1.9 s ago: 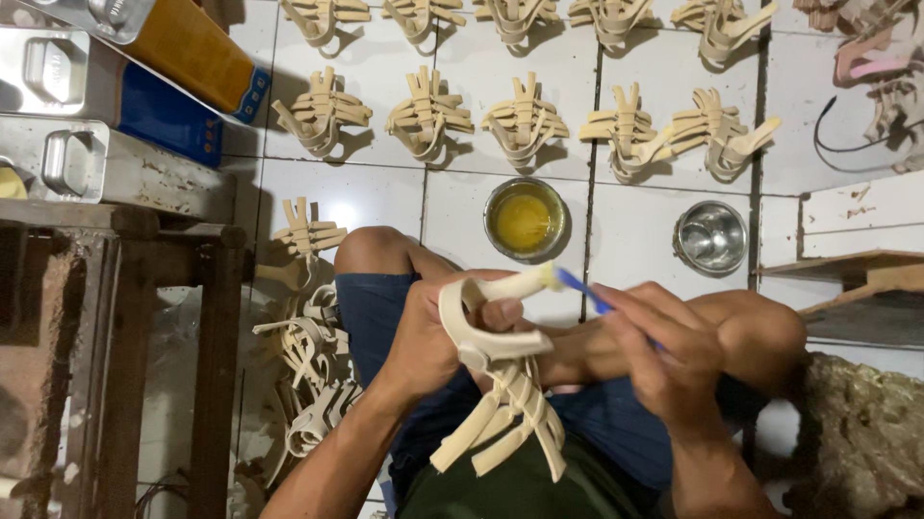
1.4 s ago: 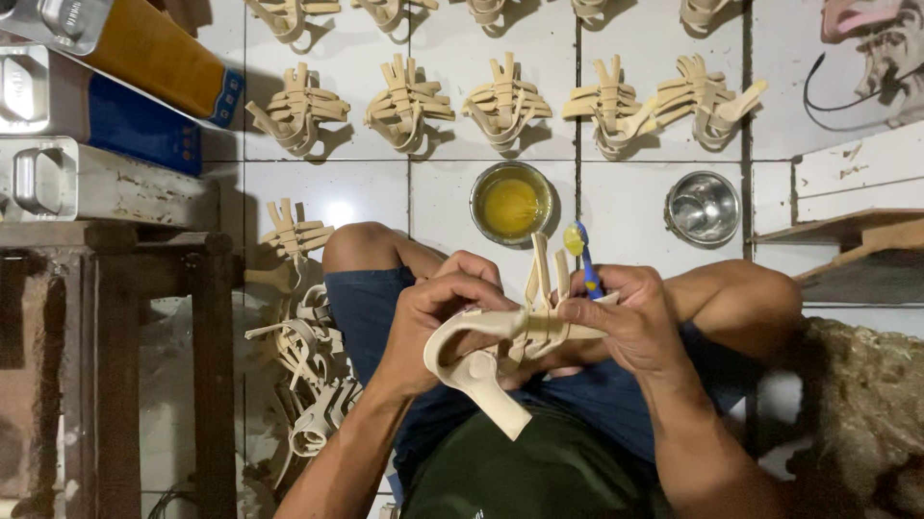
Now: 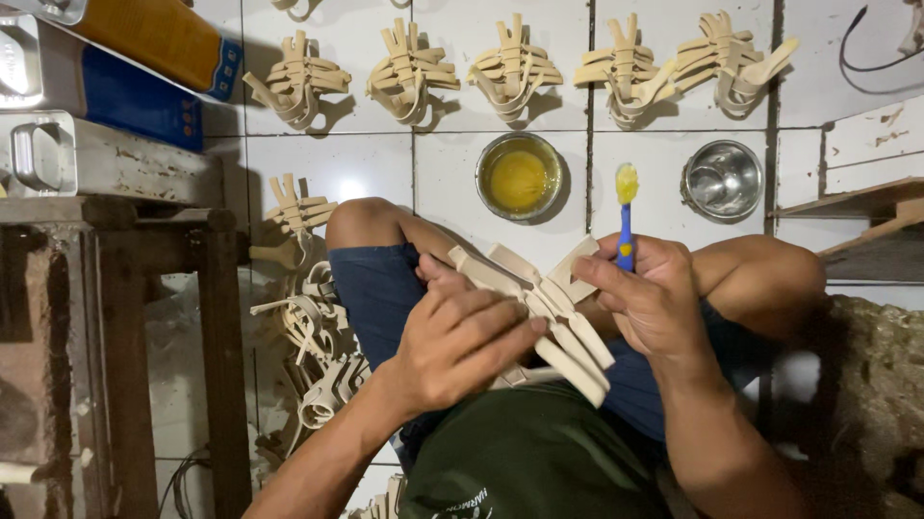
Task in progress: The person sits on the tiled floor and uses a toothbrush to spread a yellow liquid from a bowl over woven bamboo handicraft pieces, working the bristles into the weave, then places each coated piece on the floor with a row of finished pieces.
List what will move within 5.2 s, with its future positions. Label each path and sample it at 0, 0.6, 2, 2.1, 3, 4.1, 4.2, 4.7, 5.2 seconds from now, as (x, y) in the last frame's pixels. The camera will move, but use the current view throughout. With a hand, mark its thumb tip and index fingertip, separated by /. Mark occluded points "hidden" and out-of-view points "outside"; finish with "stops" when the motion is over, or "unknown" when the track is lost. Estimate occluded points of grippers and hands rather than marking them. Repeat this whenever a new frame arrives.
blue and yellow toothbrush: (625, 231) (601, 203) (631, 240) (637, 238) (585, 261) (597, 263) (592, 283) (586, 279) (621, 256)
cream woven strap piece: (537, 310) (511, 298) (511, 296) (513, 297) (525, 352) (499, 359) (499, 361) (494, 353) (485, 333)
left hand: (510, 337)/(524, 315) (505, 290)/(513, 283) (491, 277)/(494, 258) (500, 287)/(502, 258) (514, 376)/(561, 331) (507, 377)/(540, 332) (506, 379)/(539, 336) (497, 373)/(530, 318) (494, 354)/(514, 292)
right hand: (585, 266)/(586, 258) (574, 259)/(576, 232) (594, 273)/(595, 263) (593, 278)/(594, 268) (562, 295)/(568, 299) (622, 277)/(604, 254) (610, 288)/(595, 265) (617, 278)/(595, 265) (639, 270)/(625, 255)

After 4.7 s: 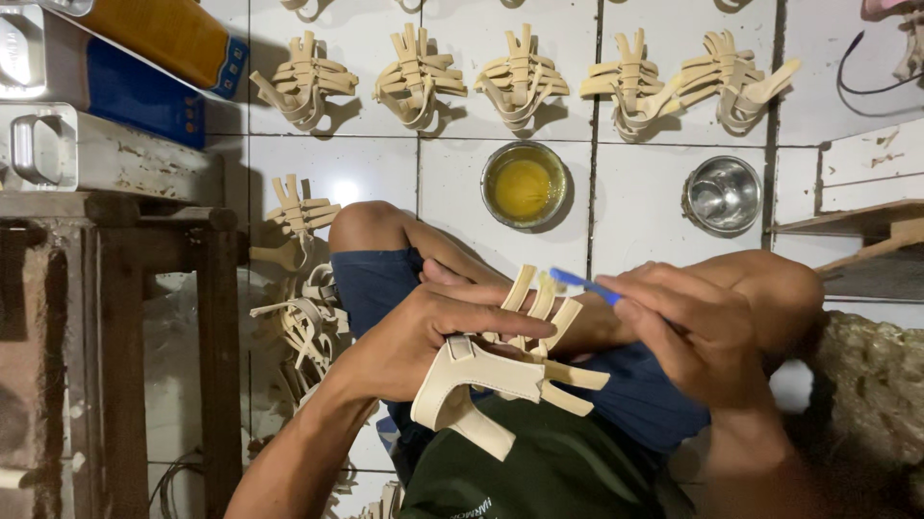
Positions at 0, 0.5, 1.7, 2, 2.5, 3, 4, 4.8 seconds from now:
blue and yellow toothbrush: (599, 291) (632, 269) (606, 268) (599, 268) (615, 240) (607, 281) (656, 226) (686, 218)
cream woven strap piece: (505, 363) (496, 343) (525, 342) (494, 324) (493, 324) (492, 325) (465, 268) (462, 273)
left hand: (508, 384)/(543, 329) (505, 364)/(527, 303) (528, 349)/(547, 323) (505, 325)/(519, 280) (504, 326)/(521, 273) (495, 326)/(525, 276) (462, 251)/(479, 221) (460, 255)/(473, 214)
right hand: (630, 291)/(608, 278) (651, 283)/(637, 268) (574, 300)/(575, 287) (617, 281)/(597, 255) (631, 263)/(617, 240) (620, 284)/(607, 258) (670, 251)/(663, 228) (688, 247)/(677, 227)

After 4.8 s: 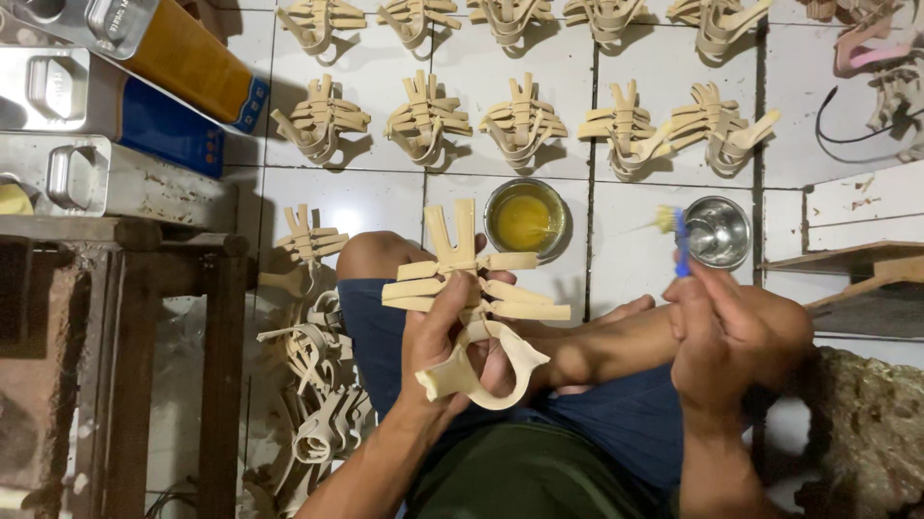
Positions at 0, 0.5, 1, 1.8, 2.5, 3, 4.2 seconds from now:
blue and yellow toothbrush: (680, 252) (612, 292) (620, 271) (675, 258) (580, 296) (684, 272) (457, 25)
cream woven strap piece: (469, 300) (466, 290) (471, 286) (448, 281) (434, 290) (464, 260) outside
left hand: (468, 282)/(480, 244) (484, 282)/(501, 271) (484, 279)/(507, 271) (478, 295)/(500, 266) (500, 301)/(479, 272) (486, 268)/(500, 272) (386, 221)/(384, 212)
right hand: (683, 279)/(672, 260) (627, 310)/(625, 281) (633, 290)/(632, 268) (689, 276)/(670, 269) (599, 318)/(600, 294) (676, 300)/(667, 299) (434, 40)/(444, 43)

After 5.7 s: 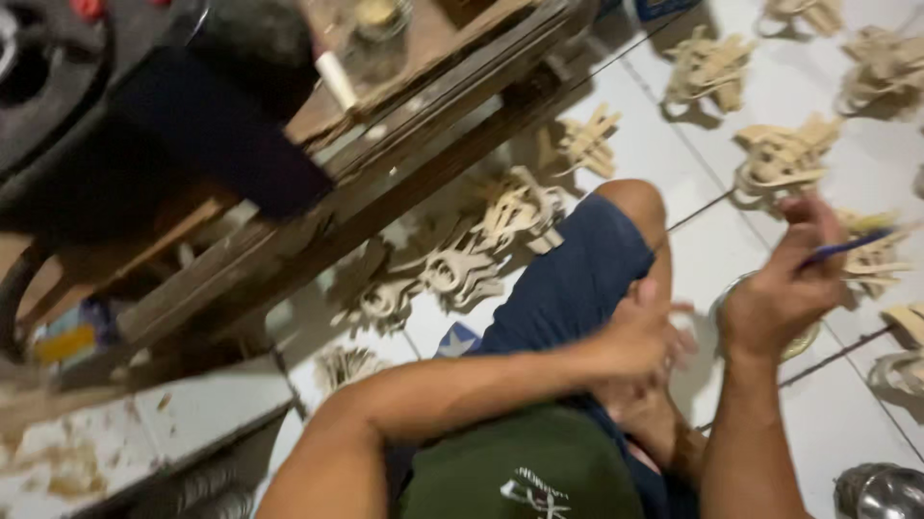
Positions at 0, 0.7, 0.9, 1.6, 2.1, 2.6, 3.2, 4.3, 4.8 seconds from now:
blue and yellow toothbrush: (845, 245) (742, 258) (747, 273) (881, 436) (880, 437) (737, 414) (828, 415) (859, 445) (898, 493)
cream woven strap piece: (344, 368) (344, 389) (330, 394) (814, 382) (772, 373) (771, 370) (788, 395) (798, 425) (794, 414)
left hand: (704, 320)/(721, 314) (344, 410)/(347, 380) (337, 378)/(343, 367) (783, 347)/(798, 313) (758, 338)/(737, 360) (773, 303)/(739, 332) (775, 358)/(737, 365) (735, 423)/(761, 422) (744, 388)/(778, 366)
right hand: (807, 234)/(798, 208) (705, 253)/(696, 250) (704, 274)/(692, 270) (806, 401)/(792, 383) (800, 387)/(844, 377) (710, 402)/(751, 390) (769, 378)/(800, 381) (827, 439)/(808, 405) (795, 432)/(806, 424)

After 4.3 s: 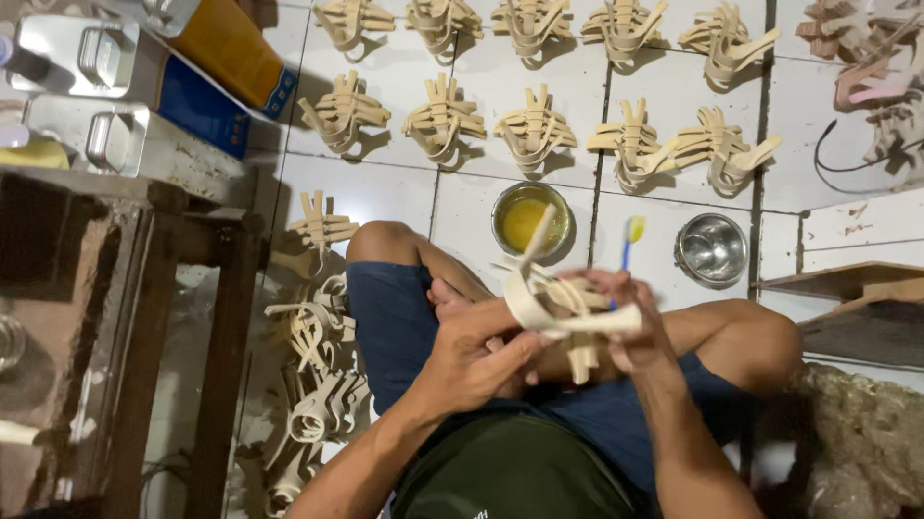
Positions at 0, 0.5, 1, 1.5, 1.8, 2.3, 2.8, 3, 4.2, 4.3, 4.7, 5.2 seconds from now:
blue and yellow toothbrush: (627, 257) (661, 268) (686, 260) (604, 309) (576, 304) (586, 307) (572, 236) (534, 220) (597, 265) (601, 278) (604, 265) (592, 271)
cream woven strap piece: (563, 303) (547, 304) (517, 324) (534, 367) (536, 382) (516, 359) (476, 344) (482, 330) (503, 332) (506, 335) (503, 335) (527, 336)
left hand: (537, 339)/(550, 321) (526, 308)/(527, 274) (494, 290)/(509, 262) (537, 315)/(549, 301) (550, 325)/(541, 327) (506, 284)/(519, 286) (477, 282)/(481, 286) (458, 279)/(467, 271) (505, 275)/(517, 261) (508, 278)/(521, 261) (507, 278)/(518, 261) (527, 330)/(532, 306)
right hand: (608, 274)/(590, 259) (589, 290)/(591, 277) (619, 275)/(606, 257) (555, 303)/(566, 295) (530, 332)/(546, 313) (597, 322)/(587, 290) (579, 246)/(574, 229) (544, 225)/(540, 219) (610, 280)/(603, 257) (610, 285)/(603, 259) (617, 286)/(612, 261) (589, 307)/(572, 295)

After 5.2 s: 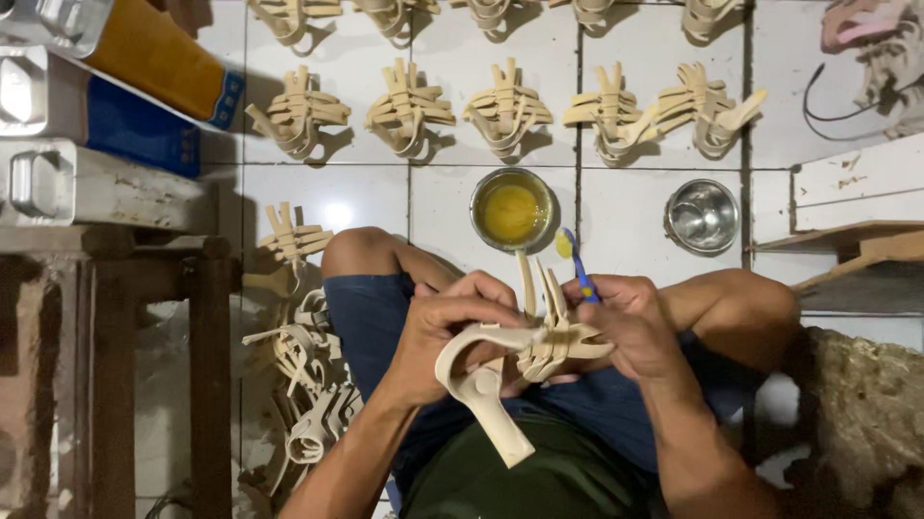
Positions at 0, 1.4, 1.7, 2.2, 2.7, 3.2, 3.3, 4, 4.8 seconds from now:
blue and yellow toothbrush: (579, 268) (645, 244) (631, 263) (614, 265) (583, 298) (583, 284) (589, 295) (600, 291) (590, 314)
cream woven strap piece: (517, 349) (525, 328) (523, 336) (505, 322) (511, 368) (504, 383) (499, 380) (487, 376) (482, 358)
left hand: (515, 348)/(517, 321) (508, 350)/(504, 338) (512, 379)/(513, 365) (513, 326)/(515, 300) (525, 371)/(538, 329) (514, 383)/(537, 335) (506, 382)/(531, 322) (498, 369)/(519, 322) (487, 349)/(495, 313)
right hand: (580, 307)/(561, 295) (624, 259)/(594, 256) (600, 285)/(588, 273) (578, 302)/(573, 287) (551, 329)/(561, 320) (564, 319)/(558, 294) (597, 311)/(575, 282) (613, 300)/(595, 272) (612, 329)/(594, 304)

